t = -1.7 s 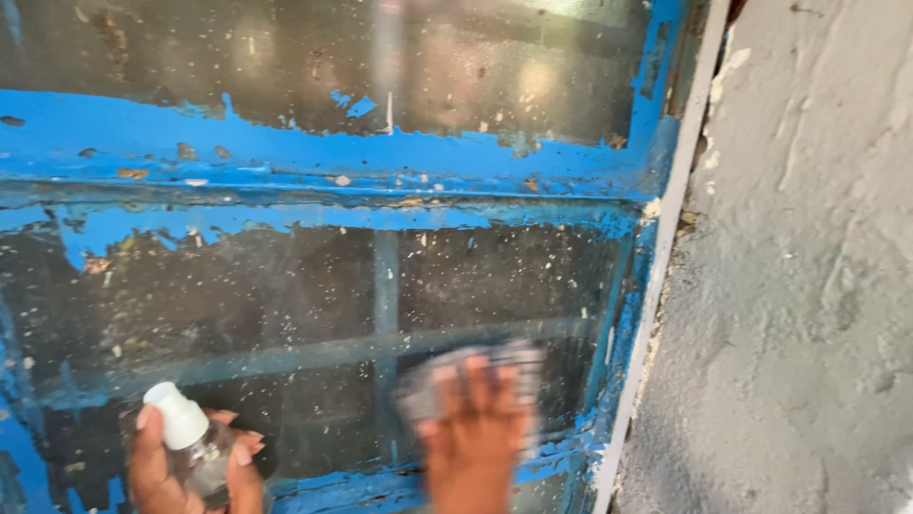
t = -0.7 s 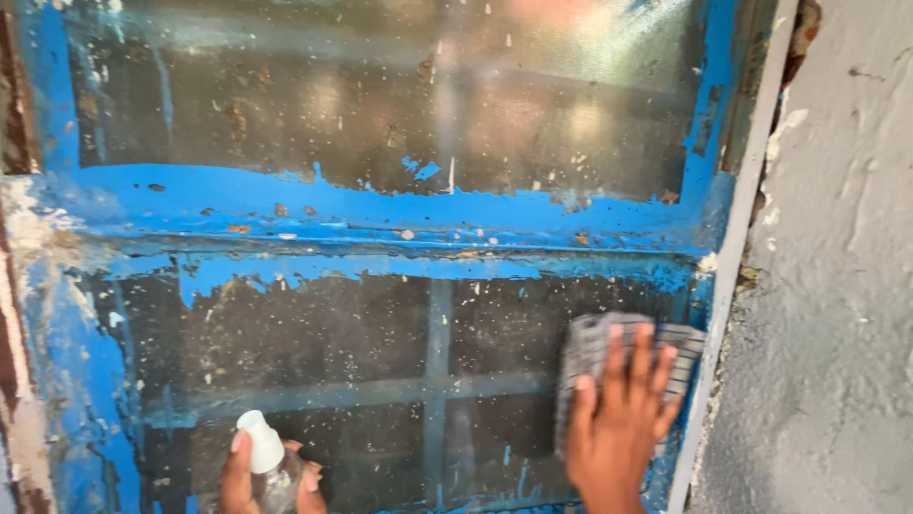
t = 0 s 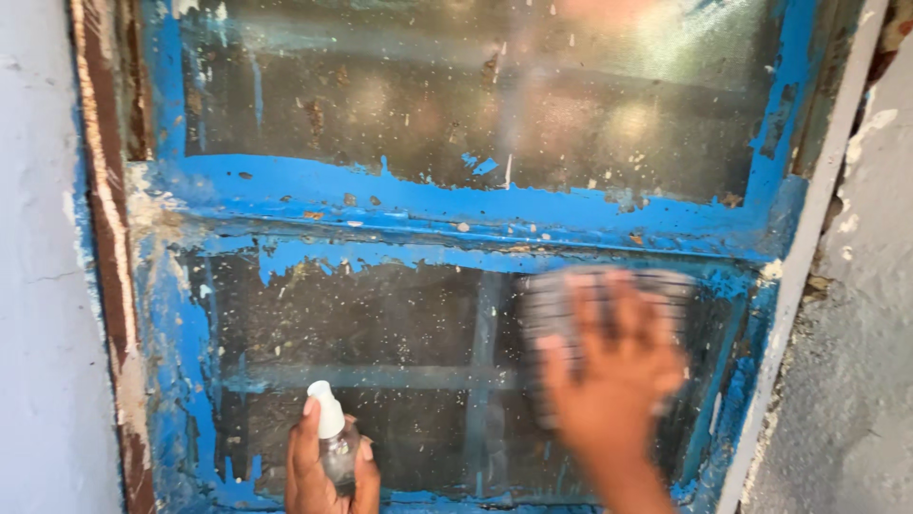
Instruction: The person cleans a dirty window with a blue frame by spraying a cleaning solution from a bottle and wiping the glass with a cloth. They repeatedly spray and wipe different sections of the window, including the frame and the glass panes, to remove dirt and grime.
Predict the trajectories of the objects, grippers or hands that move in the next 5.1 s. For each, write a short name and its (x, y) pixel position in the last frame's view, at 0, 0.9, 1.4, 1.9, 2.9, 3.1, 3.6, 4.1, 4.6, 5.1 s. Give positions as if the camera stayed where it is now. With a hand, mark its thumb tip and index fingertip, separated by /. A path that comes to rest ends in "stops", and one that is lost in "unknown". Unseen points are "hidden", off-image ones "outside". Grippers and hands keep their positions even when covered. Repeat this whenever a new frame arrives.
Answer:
clear spray bottle with white nozzle: (335, 440) (323, 422) (351, 447) (167, 504) outside outside outside outside outside outside
gray checkered cloth: (605, 336) (574, 320) (639, 331) (246, 312) outside outside (133, 450) outside (291, 507) (475, 499)
left hand: (357, 445)/(307, 404) (394, 441)/(352, 407) (359, 447)/(312, 412) (205, 487)/(118, 451) outside outside outside outside outside outside/(101, 497)
right hand: (550, 340)/(581, 281) (524, 354)/(538, 287) (581, 320)/(631, 273) (156, 338)/(173, 242) outside outside outside/(17, 475) outside outside outside

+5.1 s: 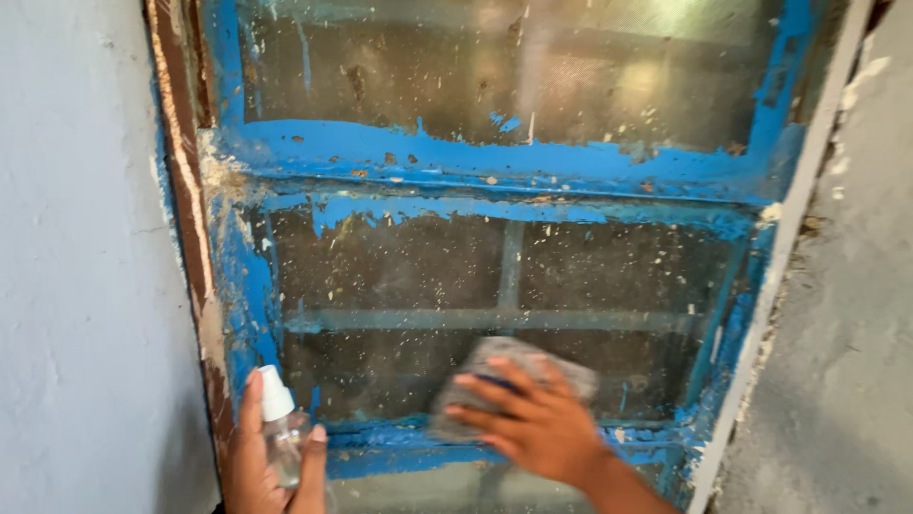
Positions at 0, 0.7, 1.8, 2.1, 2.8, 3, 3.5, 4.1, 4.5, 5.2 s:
clear spray bottle with white nozzle: (282, 425) (321, 437) (303, 426) (248, 460) (303, 405) (324, 402) (287, 399) (454, 392) (535, 368) (488, 348)
gray checkered cloth: (514, 388) (523, 367) (651, 345) (358, 317) (667, 306) (627, 305) (348, 268) (672, 292) (661, 299) (598, 301)
left hand: (319, 429)/(255, 375) (344, 436)/(295, 365) (336, 434)/(265, 356) (298, 456)/(227, 384) (343, 413)/(292, 354) (359, 408)/(312, 351) (322, 405)/(271, 340) (479, 403)/(455, 337) (565, 390)/(544, 331) (521, 356)/(487, 310)
right hand: (483, 444)/(454, 408) (467, 388)/(479, 341) (599, 329)/(650, 296) (279, 332)/(303, 267) (642, 304)/(648, 264) (566, 294)/(614, 243) (269, 300)/(278, 225) (628, 289)/(659, 242) (636, 305)/(656, 251) (525, 301)/(572, 250)

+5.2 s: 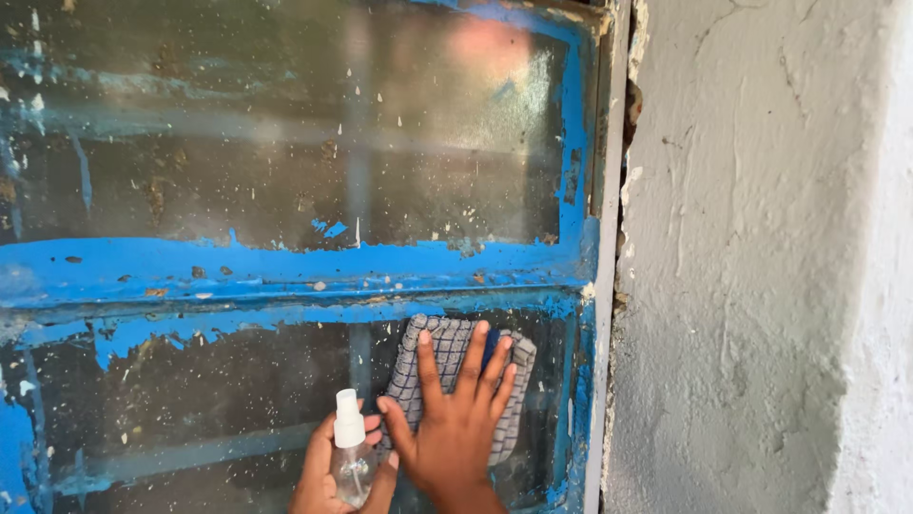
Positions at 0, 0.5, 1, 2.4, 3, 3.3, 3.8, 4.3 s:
clear spray bottle with white nozzle: (352, 454) (293, 500) outside (453, 448) (288, 513) outside outside outside
gray checkered cloth: (459, 385) (525, 394) (224, 402) (547, 458) (505, 415) (193, 423) (253, 426) (523, 365)
left hand: (392, 457)/(350, 407) (322, 482)/(278, 428) outside (474, 452)/(447, 380) (323, 492)/(268, 436) outside outside/(39, 483) outside/(121, 464)
right hand: (384, 397)/(427, 335) (482, 384)/(514, 338) (112, 407)/(147, 320) (512, 466)/(522, 451) (474, 405)/(518, 359) (81, 451)/(107, 354) (165, 469)/(149, 395) (477, 357)/(519, 312)

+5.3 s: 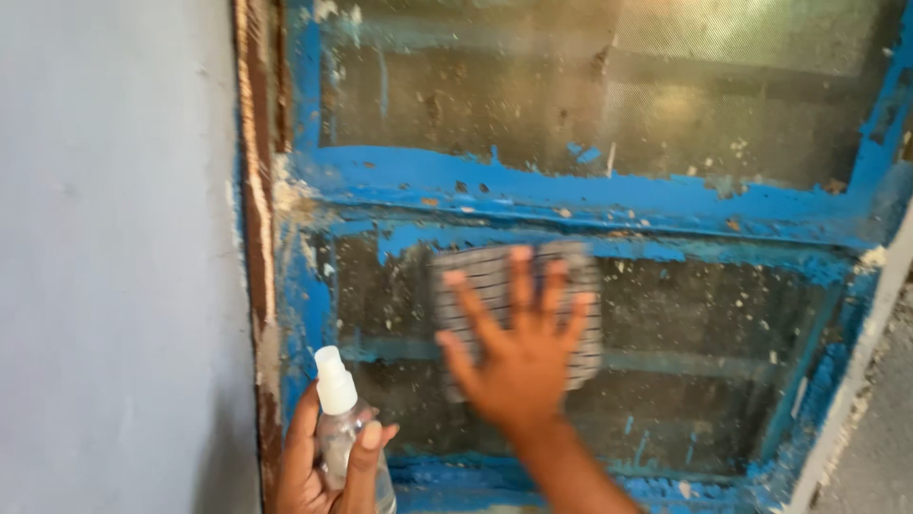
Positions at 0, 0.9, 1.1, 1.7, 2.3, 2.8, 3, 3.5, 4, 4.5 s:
clear spray bottle with white nozzle: (347, 425) (344, 447) (305, 463) (453, 445) (345, 457) (356, 457) (435, 450) (446, 450) (313, 454) (431, 409)
gray checkered cloth: (516, 314) (463, 375) (348, 383) (674, 429) (514, 414) (416, 417) (545, 436) (715, 466) (401, 404) (610, 409)
left hand: (373, 418)/(328, 373) (365, 445)/(328, 395) (324, 457)/(294, 405) (471, 441)/(443, 394) (366, 450)/(345, 406) (375, 447)/(362, 408) (453, 441)/(439, 403) (465, 441)/(445, 402) (331, 439)/(313, 400) (462, 419)/(420, 367)
right hand: (442, 333)/(456, 274) (400, 385)/(410, 332) (288, 405)/(278, 352) (595, 436)/(626, 386) (442, 418)/(465, 370) (375, 466)/(365, 417) (488, 460)/(491, 415) (640, 462)/(679, 413) (337, 445)/(326, 386) (547, 427)/(566, 377)

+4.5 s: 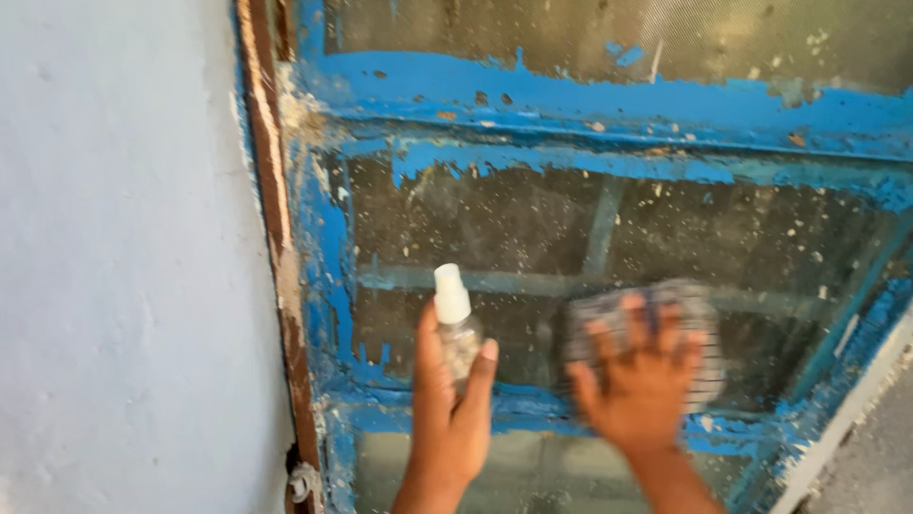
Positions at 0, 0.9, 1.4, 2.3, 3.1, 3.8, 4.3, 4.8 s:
clear spray bottle with white nozzle: (458, 338) (304, 351) (447, 320) (317, 335) (567, 344) (599, 352) (448, 359) (331, 390)
gray checkered cloth: (642, 346) (357, 270) (670, 274) (357, 196) outside (829, 404) (605, 390) (402, 372)
left hand: (489, 348)/(446, 298) (313, 376)/(283, 313) (464, 342)/(436, 286) (336, 351)/(302, 297) (582, 368)/(554, 307) (616, 373)/(587, 313) (463, 378)/(438, 326) (347, 412)/(321, 355)
right hand: (575, 362)/(597, 313) (282, 282)/(281, 221) (591, 283)/(629, 220) (270, 227)/(268, 148) (862, 194)/outside (767, 390)/(846, 357) (540, 381)/(594, 340) (330, 415)/(342, 353)

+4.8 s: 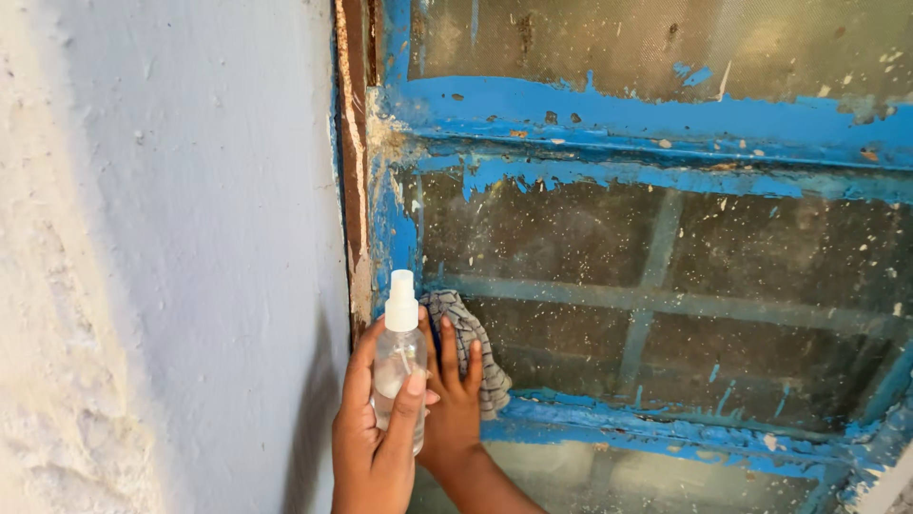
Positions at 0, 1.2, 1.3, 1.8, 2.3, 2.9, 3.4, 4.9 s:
clear spray bottle with white nozzle: (401, 357) (440, 334) (424, 337) (486, 332) (559, 327) (417, 331) (533, 330) (405, 338)
gray checkered cloth: (456, 353) (606, 325) (512, 311) (638, 319) (856, 321) (453, 235) (699, 227) (447, 184)
left hand: (416, 375)/(391, 326) (454, 346)/(426, 302) (440, 348)/(411, 303) (506, 358)/(469, 305) (580, 351)/(551, 321) (433, 354)/(402, 320) (550, 355)/(520, 319) (410, 357)/(400, 325)
right hand: (390, 388)/(403, 332) (530, 319)/(585, 270) (448, 328)/(476, 266) (575, 333)/(587, 279) (807, 297)/(868, 252) (384, 256)/(402, 190) (621, 261)/(647, 197) (375, 232)/(362, 168)

